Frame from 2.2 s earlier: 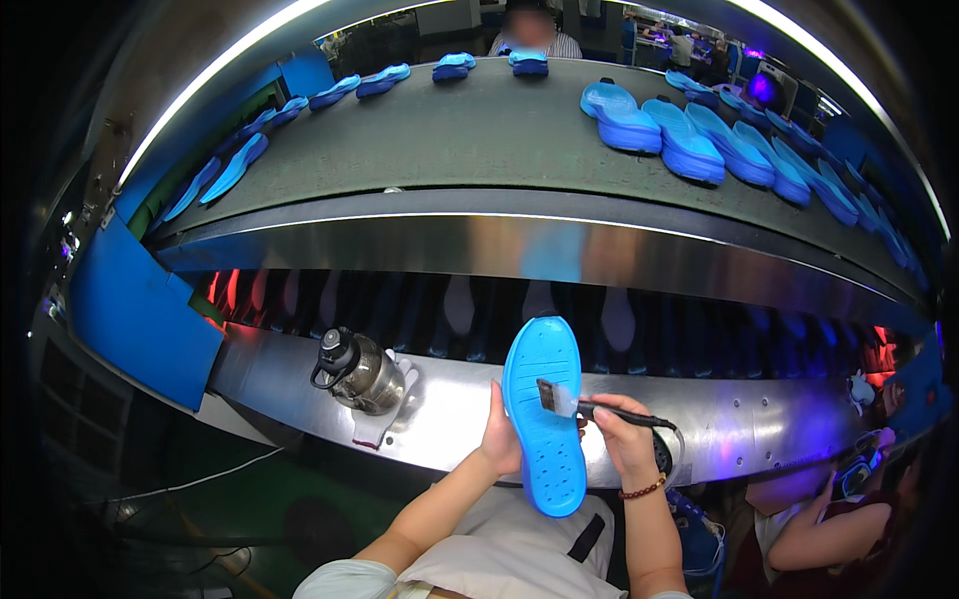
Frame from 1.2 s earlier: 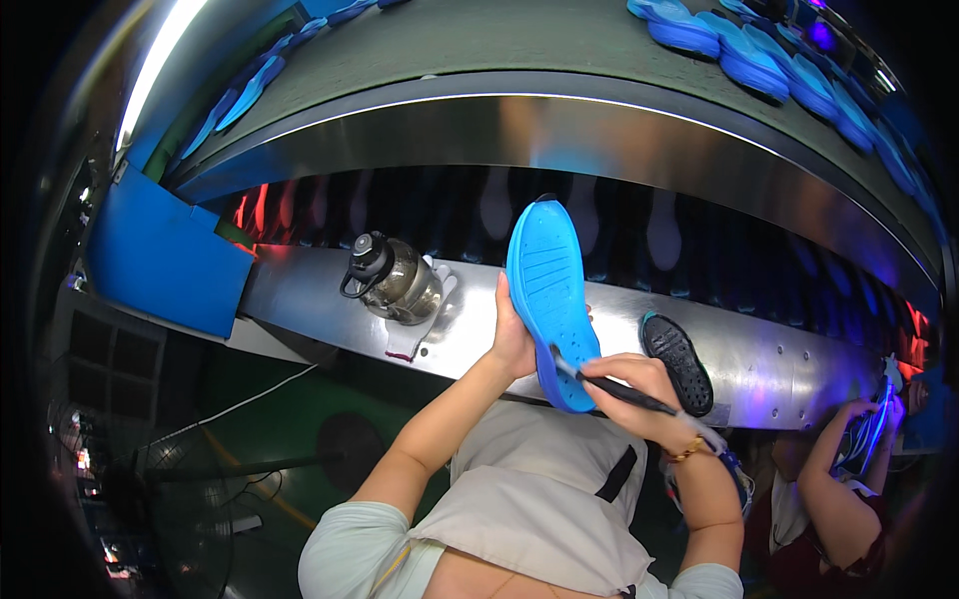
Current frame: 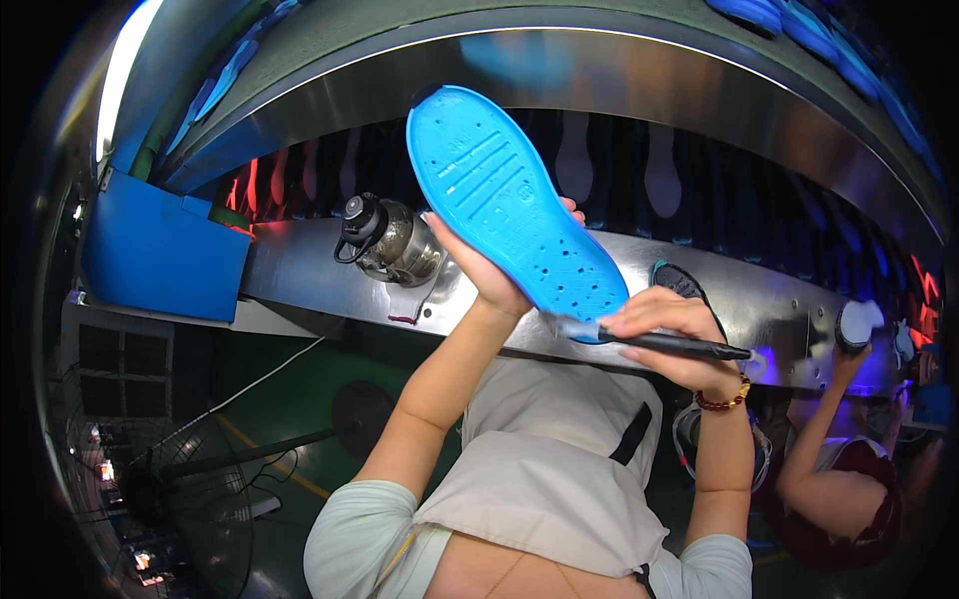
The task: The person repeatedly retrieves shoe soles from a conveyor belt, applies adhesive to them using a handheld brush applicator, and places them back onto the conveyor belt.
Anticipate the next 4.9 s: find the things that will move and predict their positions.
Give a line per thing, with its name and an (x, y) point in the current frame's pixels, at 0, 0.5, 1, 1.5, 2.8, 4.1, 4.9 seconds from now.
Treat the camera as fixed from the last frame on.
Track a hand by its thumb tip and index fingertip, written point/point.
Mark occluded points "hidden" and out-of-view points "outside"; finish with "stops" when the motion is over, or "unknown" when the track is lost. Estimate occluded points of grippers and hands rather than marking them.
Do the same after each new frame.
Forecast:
blue shoe sole: (514, 214) (521, 188) (648, 226) (606, 294) (538, 254) (588, 140) (619, 314)
black-handled glue brush: (652, 340) (658, 308) (650, 361) (672, 338) (622, 383) (664, 323) (696, 369)
left hand: (422, 222)/(538, 179) (427, 198)/(540, 160) (558, 215)/(611, 221) (572, 243)/(595, 273) (450, 205)/(554, 186) (477, 173)/(546, 151) (605, 272)/(617, 294)
right hand: (626, 352)/(617, 331) (650, 321)/(640, 297) (634, 366)/(621, 343) (663, 351)/(646, 333) (601, 394)/(587, 373) (646, 333)/(639, 307) (672, 378)/(654, 362)

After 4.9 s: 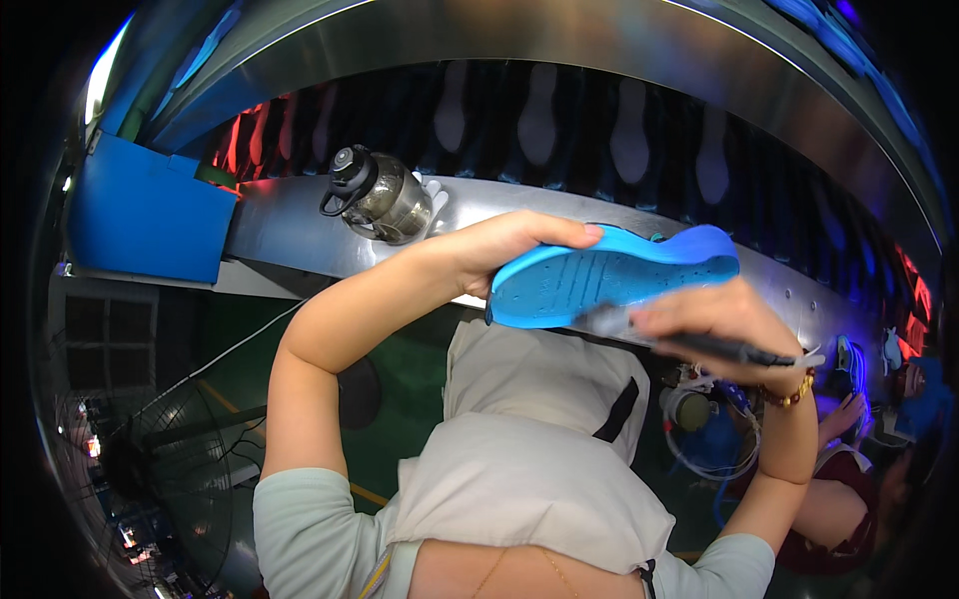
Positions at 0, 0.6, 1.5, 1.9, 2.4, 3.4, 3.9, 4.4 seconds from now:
blue shoe sole: (614, 279) (599, 246) (547, 169) (226, 19) stops
black-handled glue brush: (692, 340) (675, 300) (743, 311) (697, 280) (719, 300) (691, 248) (640, 276) (675, 314)
blue shoe sole: outside outside outside outside outside (621, 276) (602, 252) (622, 278)
left hand: (603, 231)/(613, 258) (557, 204)/(592, 217) (405, 200)/(481, 172) (223, 19)/outside outside (547, 227)/(646, 243) (548, 217)/(616, 220) (555, 217)/(643, 232)
right hand: (667, 347)/(650, 329) (668, 315)/(651, 287) (768, 326)/(750, 298) (720, 288)/(706, 270) (718, 306)/(720, 287) (697, 253)/(689, 235) (621, 269)/(625, 254) (650, 317)/(647, 293)

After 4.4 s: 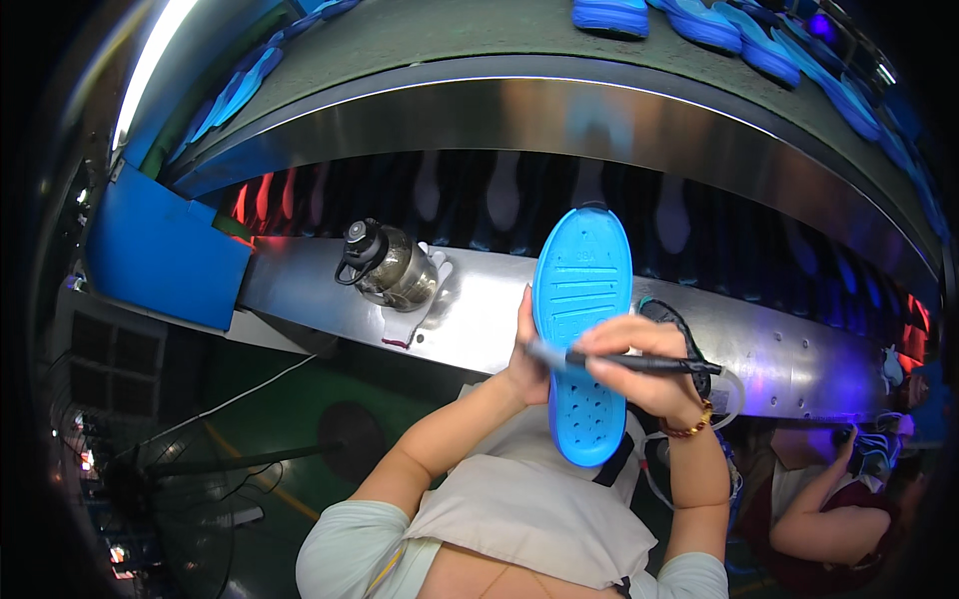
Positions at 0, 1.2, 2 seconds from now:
black-handled glue brush: (622, 361) (642, 393) (643, 393)
blue shoe sole: (584, 332) (517, 239) (624, 348)
left hand: (521, 283)/(603, 290) (417, 232)/(547, 203) (579, 332)/(599, 345)
right hand: (600, 365)/(594, 344) (632, 393)/(625, 376) (629, 417)/(618, 401)

